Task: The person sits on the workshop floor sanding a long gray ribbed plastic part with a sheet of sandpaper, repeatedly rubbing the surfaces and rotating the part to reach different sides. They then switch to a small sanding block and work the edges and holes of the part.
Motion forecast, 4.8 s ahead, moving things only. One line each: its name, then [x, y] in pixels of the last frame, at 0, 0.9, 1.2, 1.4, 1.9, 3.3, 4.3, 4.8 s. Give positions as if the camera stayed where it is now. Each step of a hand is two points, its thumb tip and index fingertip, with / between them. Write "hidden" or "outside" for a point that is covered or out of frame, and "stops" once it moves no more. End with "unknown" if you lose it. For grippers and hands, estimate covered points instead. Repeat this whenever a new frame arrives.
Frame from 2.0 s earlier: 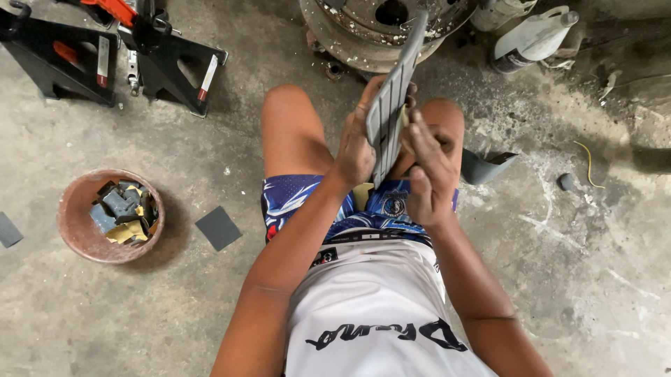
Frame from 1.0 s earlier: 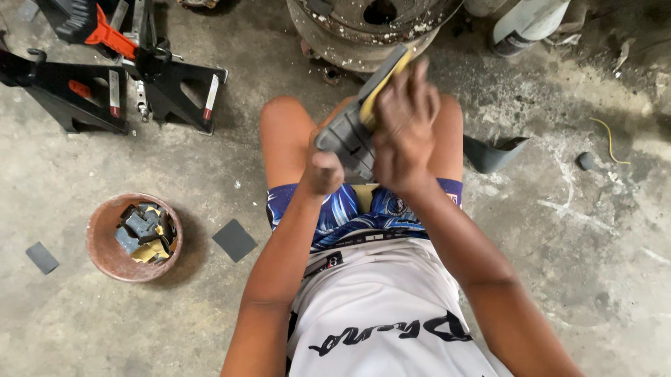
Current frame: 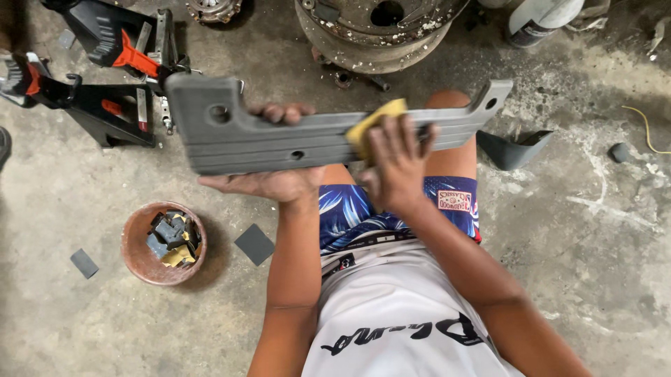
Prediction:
long gray ribbed plastic part: [330, 139] [295, 151] [303, 129] [311, 117] [309, 93] [272, 80] [276, 83] [291, 98]
yellow-backed gray sandpaper sheet: [374, 128] [487, 113] [474, 164] [452, 169] [439, 210] [357, 119] [298, 87] [332, 1]
left hand: [198, 186]/[256, 112] [143, 184]/[159, 145] [182, 124]/[242, 91] [278, 95]/[293, 90] [260, 76]/[325, 51] [295, 128]/[250, 77] [304, 132]/[240, 85] [302, 138]/[264, 90]
right hand: [364, 166]/[375, 124] [455, 147]/[506, 112] [434, 173]/[498, 146] [416, 184]/[441, 138] [471, 206]/[427, 166] [378, 117]/[354, 103] [317, 106]/[287, 83] [329, 42]/[322, 4]

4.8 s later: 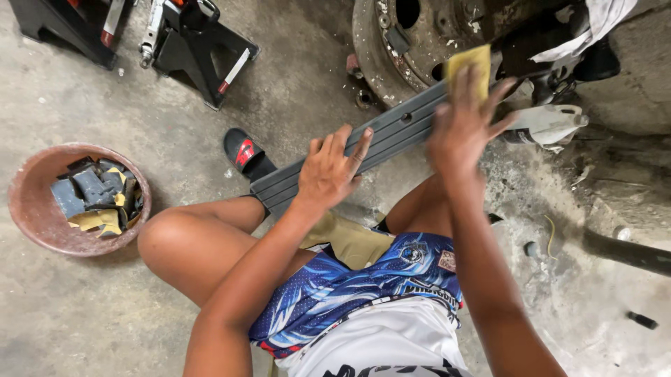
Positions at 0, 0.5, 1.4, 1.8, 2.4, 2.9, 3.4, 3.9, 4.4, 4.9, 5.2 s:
long gray ribbed plastic part: [377, 141] [374, 146] [379, 113] [357, 148] [336, 164] [361, 129] [355, 130] [363, 132] [367, 140] [375, 130] [357, 123]
yellow-backed gray sandpaper sheet: [469, 75] [370, 161] [406, 138] [406, 144] [406, 153] [406, 162] [393, 147] [295, 86] [300, 81] [335, 90] [419, 140]
left hand: [357, 176]/[368, 129] [347, 175]/[377, 134] [421, 143]/[386, 109] [327, 76]/[291, 76] [297, 85]/[335, 81] [415, 173]/[419, 133] [383, 154]/[394, 113] [305, 97]/[290, 52] [321, 97]/[313, 57] [348, 118]/[352, 76] [419, 177]/[442, 150]
right hand: [441, 107]/[456, 71] [466, 153]/[488, 132] [423, 174]/[415, 150] [385, 203]/[386, 189] [381, 240]/[369, 213] [415, 190]/[402, 173] [429, 187]/[413, 168] [435, 187]/[417, 169] [434, 195]/[417, 176] [461, 177]/[422, 160] [451, 171]/[413, 159]

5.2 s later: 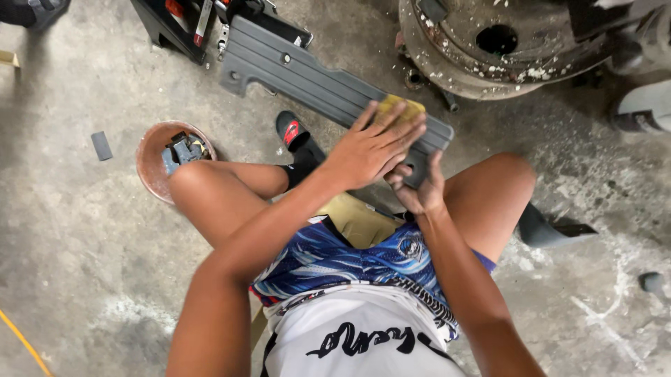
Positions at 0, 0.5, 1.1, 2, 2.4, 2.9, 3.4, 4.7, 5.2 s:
long gray ribbed plastic part: [335, 94] [346, 76] [363, 78] [373, 80] [371, 73] [346, 92] [347, 91] [345, 72] [338, 74]
yellow-backed gray sandpaper sheet: [399, 112] [393, 104] [350, 74] [260, 33] [249, 23] [333, 59] [393, 115] [405, 120] [384, 95]
left hand: [403, 154]/[424, 123] [393, 143]/[424, 111] [357, 110]/[366, 64] [288, 48]/outside [297, 41]/outside [357, 97]/[351, 46] [399, 141]/[413, 97] [415, 144]/[423, 108] [388, 101]/[393, 85]
right hand: [441, 149]/[406, 136] [451, 150]/[417, 134] [465, 153]/[431, 136] [470, 155]/[437, 142] [470, 154]/[430, 146] [449, 162]/[415, 142] [447, 159]/[417, 142] [452, 150]/[417, 132] [440, 155]/[410, 143]

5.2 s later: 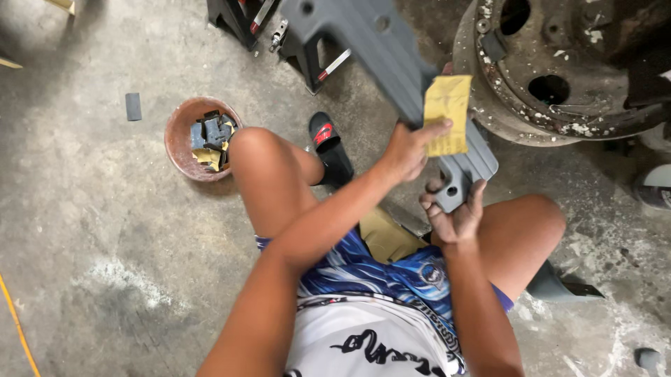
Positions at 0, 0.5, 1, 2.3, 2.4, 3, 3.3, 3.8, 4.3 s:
long gray ribbed plastic part: [404, 86] [418, 64] [387, 65] [375, 57] [380, 51] [401, 65] [404, 71] stops
yellow-backed gray sandpaper sheet: [447, 115] [421, 78] [384, 70] [416, 139] [425, 166] [473, 163] [485, 161] [524, 160] [493, 155]
left hand: [452, 121]/[456, 108] [404, 92]/[443, 80] [356, 55]/[420, 64] [341, 42]/[388, 35] [341, 32]/[396, 24] [369, 28]/[435, 37] [373, 31]/[437, 42] [372, 33]/[438, 47] [372, 35]/[436, 55]
right hand: [485, 185]/[455, 167] [392, 122]/[435, 79] [351, 139]/[389, 77] [421, 182]/[419, 142] [444, 187]/[433, 158] [482, 166]/[488, 158] [484, 174]/[487, 166] [509, 174]/[522, 170] [491, 162]/[504, 170]

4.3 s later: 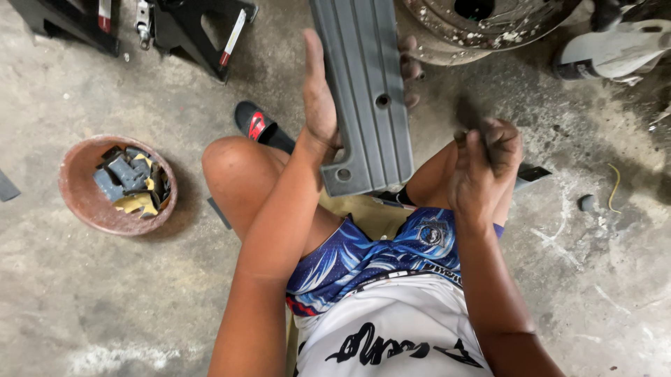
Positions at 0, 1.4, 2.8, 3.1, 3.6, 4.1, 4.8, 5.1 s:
long gray ribbed plastic part: [361, 68] [434, 72] [434, 76] [438, 70] [442, 71] [437, 72] [423, 74] [414, 66]
yellow-backed gray sandpaper sheet: [474, 124] [488, 102] [453, 139] [462, 135] [467, 127] [464, 117] [462, 96] [458, 94]
left hand: [303, 35]/[389, 37] [378, 81]/[445, 88] [403, 109]/[439, 104] [406, 110]/[438, 103] [417, 117]/[443, 112] [419, 121]/[441, 106] [404, 109]/[436, 105] [396, 100]/[429, 94]
right hand: [474, 133]/[489, 136] [483, 114]/[496, 104] [442, 139]/[454, 129] [456, 137]/[458, 137] [459, 128]/[465, 121] [464, 123]/[465, 115] [455, 113]/[467, 106] [447, 107]/[469, 101]

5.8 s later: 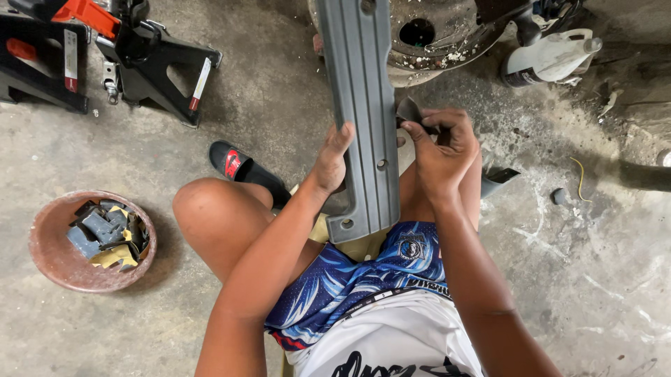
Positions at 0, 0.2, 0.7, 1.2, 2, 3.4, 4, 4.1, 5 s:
long gray ribbed plastic part: [364, 99] [371, 97] [380, 97] [388, 98] [385, 100] [384, 105] [353, 111] [351, 116] [357, 118]
yellow-backed gray sandpaper sheet: [412, 115] [427, 116] [401, 121] [399, 127] [398, 132] [438, 122] [407, 172] [393, 172] [380, 164]
left hand: [343, 130]/[385, 110] [384, 144]/[390, 128] [390, 143]/[391, 101] [388, 145]/[382, 128] [392, 156]/[389, 117] [360, 116]/[362, 80] [315, 93]/[381, 101] [312, 88]/[378, 99] [326, 88]/[382, 99]
right hand: [405, 125]/[426, 120] [414, 124]/[438, 108] [396, 132]/[411, 119] [408, 143]/[413, 129] [411, 147]/[433, 151] [434, 134]/[442, 133] [403, 177]/[405, 166] [397, 180]/[395, 166] [380, 171]/[376, 160]

